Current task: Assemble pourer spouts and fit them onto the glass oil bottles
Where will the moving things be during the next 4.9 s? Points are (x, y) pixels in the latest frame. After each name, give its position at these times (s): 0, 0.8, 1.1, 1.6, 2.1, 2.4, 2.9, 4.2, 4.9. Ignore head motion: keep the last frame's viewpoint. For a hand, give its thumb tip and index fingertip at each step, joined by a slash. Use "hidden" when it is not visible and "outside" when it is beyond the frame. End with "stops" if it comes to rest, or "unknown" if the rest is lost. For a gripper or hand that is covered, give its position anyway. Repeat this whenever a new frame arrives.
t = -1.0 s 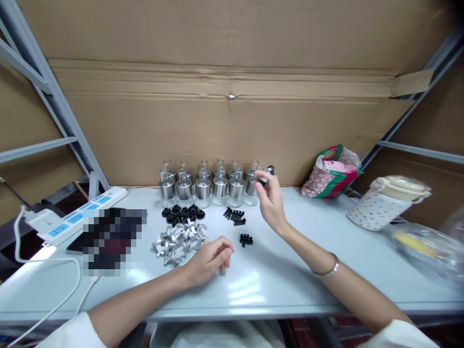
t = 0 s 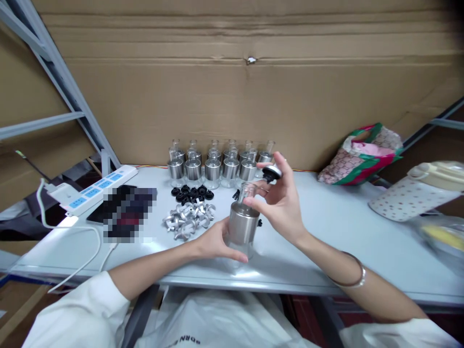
assembled black and silver pourer spout: (272, 173) (255, 190) (246, 188) (245, 193) (246, 198) (279, 177) hidden (280, 151) (280, 151)
glass oil bottle with steel sleeve: (243, 224) (244, 237) (241, 234) (242, 237) (243, 237) (260, 217) hidden (270, 173) (270, 173)
silver spout body: hidden hidden hidden hidden hidden hidden hidden (215, 204) (225, 199)
left hand: (250, 267)/(248, 222) (250, 275)/(252, 245) (251, 265)/(251, 245) (250, 268)/(251, 250) (251, 272)/(252, 249) (250, 257)/(252, 224) (246, 229)/(246, 223) (248, 234)/(242, 229) (245, 226)/(242, 227)
right hand: (245, 199)/(275, 153) (244, 212)/(247, 187) (237, 222)/(244, 190) (232, 230)/(243, 193) (233, 234)/(243, 206) (252, 212)/(275, 189) unknown

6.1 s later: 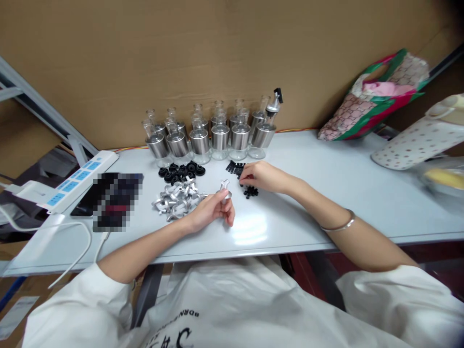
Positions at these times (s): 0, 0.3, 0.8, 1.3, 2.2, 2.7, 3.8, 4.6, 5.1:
silver spout body: (225, 189) (225, 188) (227, 192) (228, 194) (227, 194) (227, 192) (224, 183) (233, 174) (232, 174)
black ribbed stopper: hidden hidden hidden hidden hidden hidden hidden (170, 172) (167, 161)
left hand: (229, 189)/(224, 210) (228, 187)/(225, 211) (228, 190)/(219, 216) (231, 193)/(219, 218) (232, 193)/(220, 219) (227, 191)/(221, 220) (215, 177)/(206, 198) (171, 174)/(170, 173) (165, 162)/(164, 164)
right hand: (240, 182)/(241, 186) (241, 180)/(240, 183) (237, 187)/(238, 182) (233, 194)/(236, 186) (227, 181)/(241, 192) (232, 185)/(223, 187) (236, 186)/(232, 179) (239, 171)/(238, 169) (238, 171)/(237, 169)

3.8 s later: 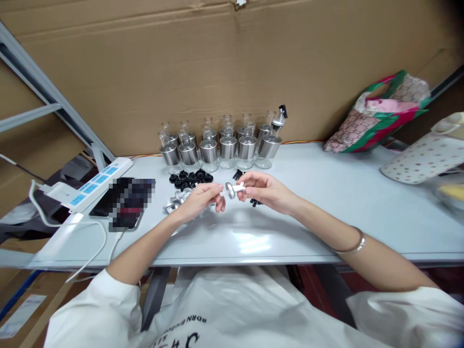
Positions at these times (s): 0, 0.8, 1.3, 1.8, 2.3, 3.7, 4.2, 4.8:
silver spout body: (233, 189) (242, 182) (241, 182) (241, 182) (247, 180) (237, 189) (235, 191) (234, 195)
black ribbed stopper: hidden (181, 179) (179, 169) (184, 169) (228, 184) (229, 189) (227, 191) (226, 194)
left hand: (225, 184)/(216, 204) (182, 181)/(181, 180) (177, 170)/(176, 171) (181, 169)/(181, 170) (221, 188)/(223, 184) (224, 194)/(229, 186) (226, 195)/(228, 189) (228, 198)/(230, 195)
right hand: (245, 193)/(240, 186) (248, 179)/(246, 178) (246, 179)/(245, 178) (247, 179)/(245, 178) (250, 177)/(254, 176) (239, 194)/(241, 189) (238, 196)/(240, 195) (237, 200)/(238, 198)

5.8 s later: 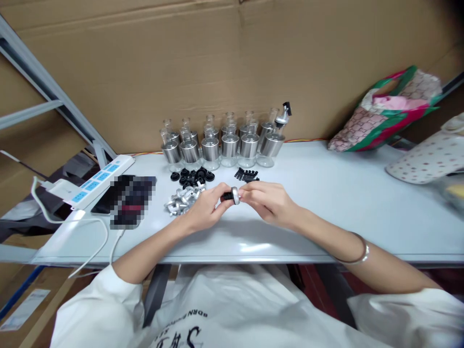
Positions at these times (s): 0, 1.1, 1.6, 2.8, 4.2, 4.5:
black ribbed stopper: (228, 196) (230, 196) (238, 196) (236, 195) (236, 204) (237, 204)
left hand: (233, 200)/(230, 201) (234, 199)/(229, 199) (242, 203)/(232, 203) (239, 203)/(231, 193) (239, 213)/(230, 202) (238, 215)/(230, 203)
right hand: (247, 198)/(243, 206) (246, 196)/(240, 200) (243, 190)/(243, 194) (241, 199)/(232, 191) (242, 211)/(238, 205) (243, 211)/(240, 206)

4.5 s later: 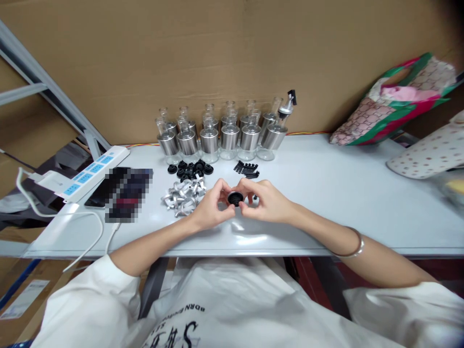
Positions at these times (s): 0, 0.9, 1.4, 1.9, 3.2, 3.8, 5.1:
silver spout body: hidden hidden (238, 185) (236, 194) (235, 194) (239, 196) (235, 191)
black ribbed stopper: (236, 198) (235, 197) (245, 185) (242, 193) (242, 194) (236, 199) (231, 195)
left hand: (237, 209)/(228, 197) (237, 206)/(227, 197) (236, 194)/(231, 179) (232, 192)/(229, 203) (234, 194)/(230, 201) (242, 198)/(234, 194) (243, 203)/(237, 178)
right hand: (242, 205)/(238, 200) (241, 201)/(236, 198) (249, 183)/(240, 177) (242, 194)/(242, 194) (242, 193)/(246, 198) (252, 194)/(251, 200) (244, 184)/(244, 188)

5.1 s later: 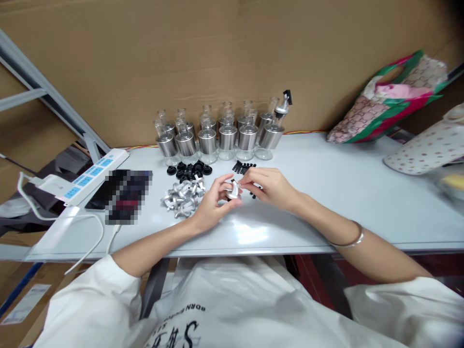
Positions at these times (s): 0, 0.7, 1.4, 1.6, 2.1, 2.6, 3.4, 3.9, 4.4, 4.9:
black ribbed stopper: (229, 194) (234, 206) (231, 205) (226, 202) stops
black spout lever: hidden hidden (250, 176) (250, 176) (250, 176) (253, 178) (258, 172) (259, 173) (243, 185) (241, 197)
left hand: (241, 203)/(235, 178) (246, 214)/(229, 190) (239, 209)/(229, 190) (235, 207)/(231, 187) (235, 205)/(231, 183) (235, 205)/(232, 183) (235, 205)/(233, 184) (235, 206)/(233, 184) (239, 201)/(233, 183) (235, 197)/(233, 184)
right hand: (242, 184)/(242, 187) (240, 187)/(240, 191) (263, 164)/(263, 166) (262, 168)/(258, 170) (255, 171)/(254, 173) (255, 165)/(254, 168) (257, 166)/(255, 169) (257, 164)/(255, 170) (244, 180)/(248, 182) (240, 196)/(241, 195)

